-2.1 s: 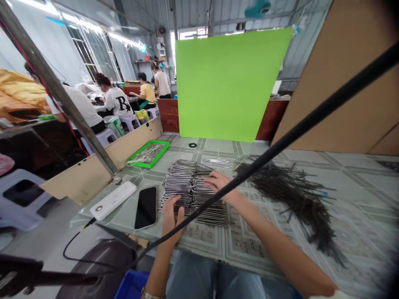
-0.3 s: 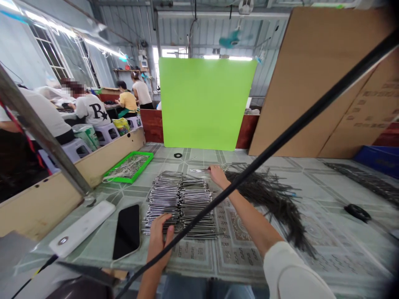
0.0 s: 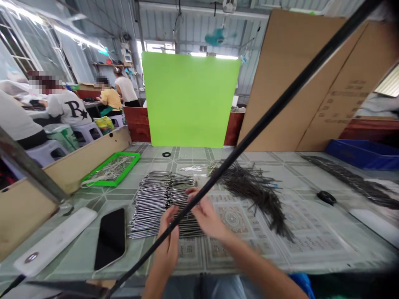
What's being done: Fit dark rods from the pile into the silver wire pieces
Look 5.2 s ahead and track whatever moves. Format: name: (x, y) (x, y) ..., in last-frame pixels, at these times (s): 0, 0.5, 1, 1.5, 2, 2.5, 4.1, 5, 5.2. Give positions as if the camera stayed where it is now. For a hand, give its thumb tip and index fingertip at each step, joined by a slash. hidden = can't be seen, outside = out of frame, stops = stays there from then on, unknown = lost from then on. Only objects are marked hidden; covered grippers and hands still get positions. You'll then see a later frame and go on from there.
silver wire piece: hidden hidden hidden hidden (191, 232) (158, 240) (185, 240) hidden hidden
dark rod: hidden hidden (247, 205) (224, 195) (204, 230) (195, 249) (191, 254) hidden hidden
dark rod: hidden hidden (244, 217) (217, 202) (221, 207) (221, 207) (221, 207) (214, 202) (214, 201)
left hand: (173, 224)/(172, 209) (189, 233)/(193, 229) (187, 239)/(191, 236) (187, 236)/(190, 236) (186, 236)/(190, 238) (153, 235)/(158, 244) (175, 244)/(187, 237) (177, 238)/(178, 230) (177, 238)/(178, 232)
right hand: (190, 199)/(187, 199) (246, 210)/(240, 202) (242, 201)/(238, 198) (220, 195)/(219, 188) (201, 231)/(194, 222) (187, 254)/(188, 239) (186, 252)/(190, 238) (196, 210)/(191, 208) (216, 199)/(210, 199)

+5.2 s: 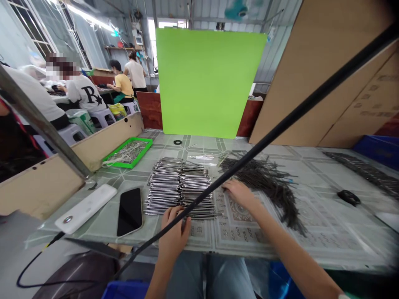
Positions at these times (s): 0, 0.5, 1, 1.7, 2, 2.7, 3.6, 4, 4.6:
dark rod: (225, 189) hidden hidden (226, 247) (225, 253) (229, 242) hidden hidden hidden
silver wire piece: hidden hidden (214, 161) (199, 233) (191, 232) (206, 232) hidden hidden hidden
left hand: (188, 219)/(189, 214) (186, 218)/(188, 215) (184, 219)/(187, 214) (184, 220)/(185, 229) (177, 220)/(180, 229) (209, 232)/(209, 238) (239, 243)/(231, 211) (241, 294)/(250, 253) (189, 211)/(190, 207)
right hand: (227, 188)/(220, 187) (213, 163)/(213, 160) (217, 163)/(217, 164) (216, 240)/(209, 238) (213, 246)/(206, 245) (218, 236)/(213, 232) (216, 243)/(210, 243) unknown

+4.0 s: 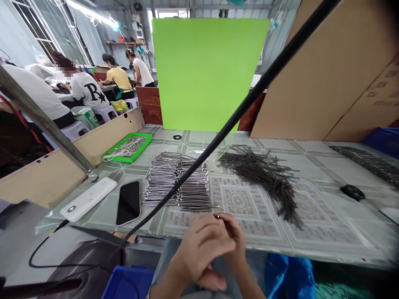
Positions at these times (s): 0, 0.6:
left hand: (225, 279)/(238, 242) (185, 203)/(186, 200)

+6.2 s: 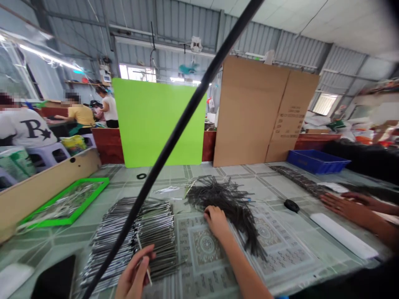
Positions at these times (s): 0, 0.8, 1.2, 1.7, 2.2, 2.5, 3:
silver wire piece: (144, 259) (141, 255) (136, 259) outside outside outside (148, 265)
dark rod: (201, 210) (193, 254) (184, 273) (185, 270) (184, 281) outside (164, 266)
left hand: (147, 259)/(151, 248) (141, 246)/(141, 237) (142, 256)/(151, 252) outside outside (119, 259)/(146, 270) (112, 260)/(120, 255)
right hand: (207, 215)/(205, 214) (185, 245)/(181, 244) (176, 269)/(170, 265) (182, 274)/(176, 272) (173, 293)/(169, 292) outside (154, 268)/(149, 265)

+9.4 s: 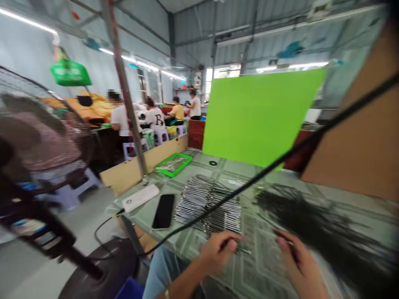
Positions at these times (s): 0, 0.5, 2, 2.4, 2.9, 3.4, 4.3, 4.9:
silver wire piece: (240, 248) (231, 235) (219, 182) (217, 183) hidden hidden hidden hidden
dark rod: (277, 230) (254, 233) (230, 186) (226, 186) (224, 185) hidden hidden hidden
silver wire piece: hidden hidden hidden hidden hidden hidden (239, 183) (262, 210)
left hand: (238, 242)/(243, 242) (239, 283)/(238, 267) (188, 215)/(194, 213) (188, 213)/(194, 212) stops
right hand: (281, 243)/(275, 234) (248, 233)/(240, 229) (225, 186)/(223, 186) (224, 185)/(220, 184) (222, 186)/(222, 186) (233, 188)/(237, 191) (236, 191)/(239, 192) (269, 216)/(266, 215)

